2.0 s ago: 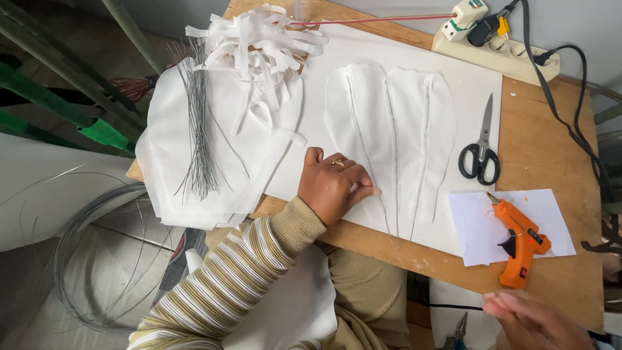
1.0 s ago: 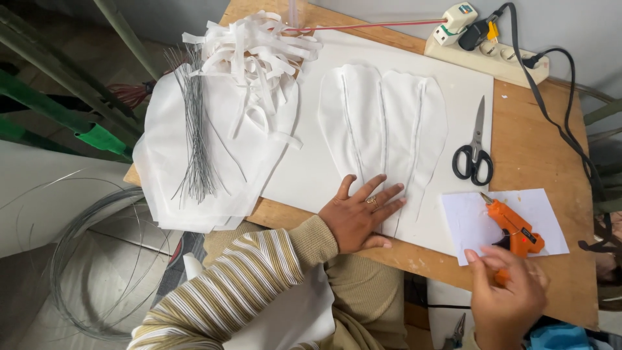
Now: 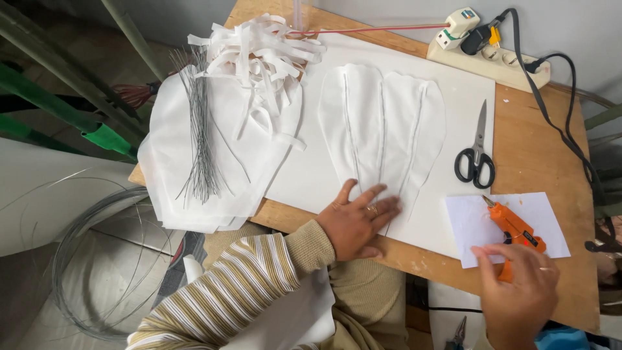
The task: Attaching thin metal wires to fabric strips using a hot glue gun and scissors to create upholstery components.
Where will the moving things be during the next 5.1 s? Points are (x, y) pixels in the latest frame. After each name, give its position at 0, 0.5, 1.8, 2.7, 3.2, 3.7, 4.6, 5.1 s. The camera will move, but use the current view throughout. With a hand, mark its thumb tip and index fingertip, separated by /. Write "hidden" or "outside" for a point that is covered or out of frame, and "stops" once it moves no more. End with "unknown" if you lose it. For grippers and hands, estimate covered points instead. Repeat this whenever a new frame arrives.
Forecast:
white fabric petal with wire ribs: (381, 142) (382, 142) (382, 175) (378, 184) stops
left hand: (383, 259)/(401, 212) (389, 243)/(384, 244) (347, 296)/(345, 284) (364, 276)/(371, 274) (362, 287)/(367, 286) (365, 289)/(369, 289) (367, 295)/(371, 284) (368, 289)/(375, 285)
right hand: (479, 246)/(483, 254) (538, 261)/(554, 263) (369, 287)/(345, 293) (374, 304)/(358, 310) (451, 227)/(437, 219) (429, 150)/(424, 143) (467, 147)/(438, 123) (457, 155)/(437, 119)

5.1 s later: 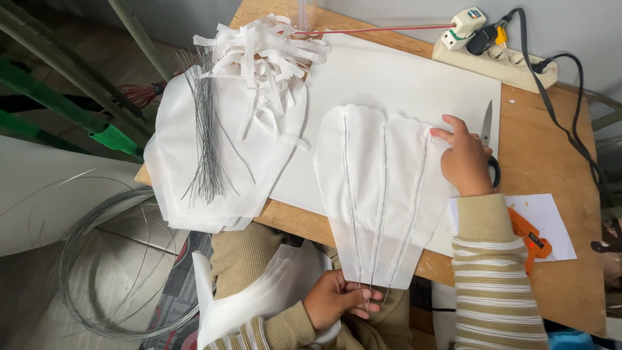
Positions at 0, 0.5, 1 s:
left hand: (371, 293)/(378, 288) (376, 293)/(387, 291) (344, 304)/(356, 305)
right hand: (461, 158)/(442, 122) (463, 211)/(444, 198) (433, 286)/(413, 276)

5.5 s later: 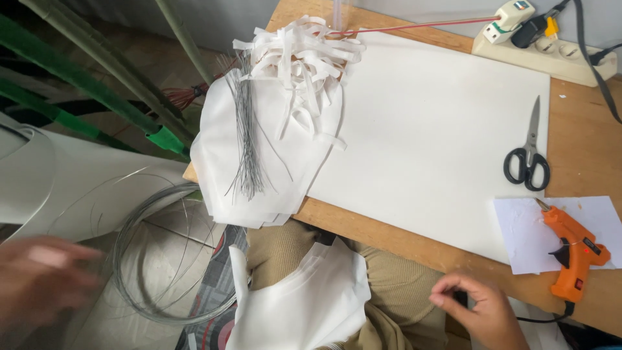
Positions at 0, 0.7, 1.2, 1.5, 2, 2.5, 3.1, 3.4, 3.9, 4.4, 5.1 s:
plain white fabric petal: hidden hidden (291, 309) (291, 308) (130, 289) (171, 229) (446, 147) (415, 139) (407, 167) (411, 151) (410, 147)
stack of white fabric petals: (301, 301) (301, 301) (293, 311) (295, 310) (315, 284) (315, 284) (315, 284) (315, 284) (315, 284) (283, 293) (192, 253)
left hand: (121, 273)/(141, 268) (292, 282)/(295, 269) (229, 288)/(229, 306) (232, 277)/(228, 285) (69, 310)/(58, 294) (194, 293)/(179, 256) (414, 57)/(410, 30) (384, 59)/(393, 43) (278, 263)/(265, 248) (254, 300)/(239, 276) (163, 272)/(150, 273)
right hand: (432, 297)/(431, 296) (350, 263)/(331, 238) (341, 271)/(333, 253) (338, 277)/(336, 239) (329, 280)/(329, 239) (354, 280)/(352, 242) (518, 201)/(482, 167) (484, 188)/(499, 164) (470, 217)/(471, 200) (390, 201)/(402, 163) (392, 193)/(404, 160)

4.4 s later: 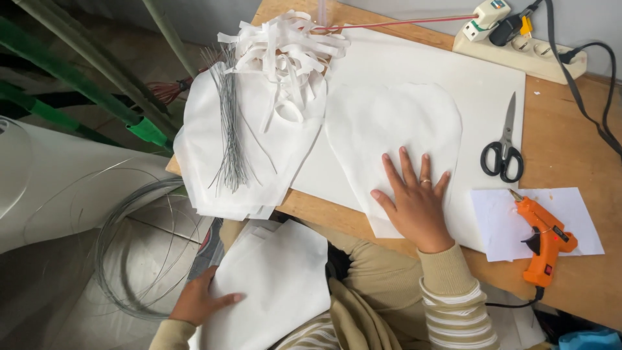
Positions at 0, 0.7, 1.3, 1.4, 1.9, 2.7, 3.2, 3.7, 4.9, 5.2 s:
plain white fabric petal: (394, 146) (393, 142) (393, 142) (393, 142) (393, 142) (393, 142) (393, 142) (409, 147) (410, 147) (410, 159)
stack of white fabric petals: (269, 287) (178, 250) (176, 257) (179, 260) (168, 256) (187, 264) (196, 257) stops
left hand: (242, 296)/(226, 273) (149, 270)/(135, 271) (216, 265)/(193, 248) (241, 273)/(214, 248) (189, 269)/(175, 270) (256, 264)/(240, 240) (255, 268)/(251, 247) (344, 223)/(352, 213) (382, 196)/(382, 193) (366, 169)/(352, 143)
right hand: (375, 195)/(385, 158) (376, 187)/(388, 155) (373, 187)/(385, 154) (373, 187)/(385, 154) (374, 186)/(385, 154) (373, 187)/(385, 154) (391, 182)/(403, 148) (376, 233)/(388, 196) (444, 232)/(470, 193) (446, 227)/(468, 197)

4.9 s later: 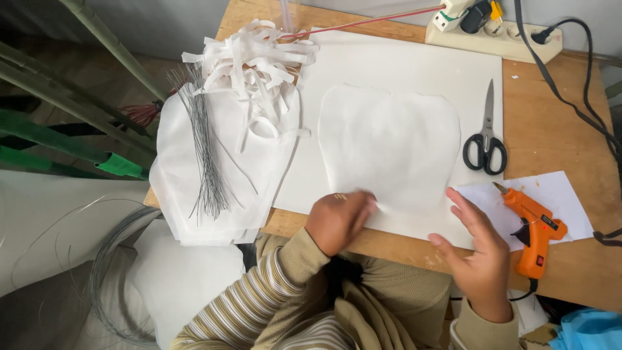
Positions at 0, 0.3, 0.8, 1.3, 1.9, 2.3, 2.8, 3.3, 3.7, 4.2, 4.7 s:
single thin metal wire: hidden hidden hidden hidden hidden hidden (180, 157) (148, 128) (130, 110) (366, 145) (421, 143)
left hand: (367, 203)/(367, 200) (349, 176)/(333, 150) (384, 232)/(400, 219) (367, 255)/(364, 224) (201, 163)/(194, 166) (194, 166)/(181, 155) (178, 183)/(178, 176) (113, 176)/(117, 183) (129, 191)/(131, 184) (377, 205)/(375, 203) (390, 153)/(392, 148)
right hand: (431, 235)/(453, 193) (434, 229)/(453, 196) (446, 196)/(446, 167) (367, 165)/(388, 129) (362, 173)/(389, 128) (369, 167)/(399, 122) (360, 193)/(359, 158) (362, 193)/(361, 157) (362, 193)/(366, 154) (390, 233)/(396, 229) (415, 218)/(418, 198)

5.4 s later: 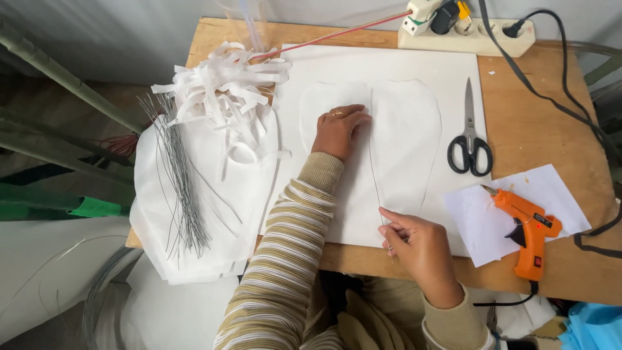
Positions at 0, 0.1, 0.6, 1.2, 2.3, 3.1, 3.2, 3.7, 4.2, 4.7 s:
single thin metal wire: (373, 170) (373, 170) (389, 150) (386, 137) (386, 140) (382, 152) (379, 160) (371, 177) (372, 174) (376, 172)
left hand: (357, 127)/(368, 118) (362, 132)/(370, 121) (384, 142)/(387, 127) (390, 147)/(393, 136) (392, 137)/(394, 130) (383, 126)/(388, 129) (376, 118)/(382, 121) (368, 115)/(372, 119) (346, 110)/(335, 89) (375, 151)/(373, 122)
right hand: (383, 229)/(380, 210) (384, 229)/(380, 211) (393, 224)/(396, 200) (386, 218)/(386, 205) (382, 219)/(380, 212) (381, 238)/(379, 235) (378, 244)/(378, 241) (374, 264)/(374, 262) (376, 253)/(377, 237) (373, 240)/(378, 214)

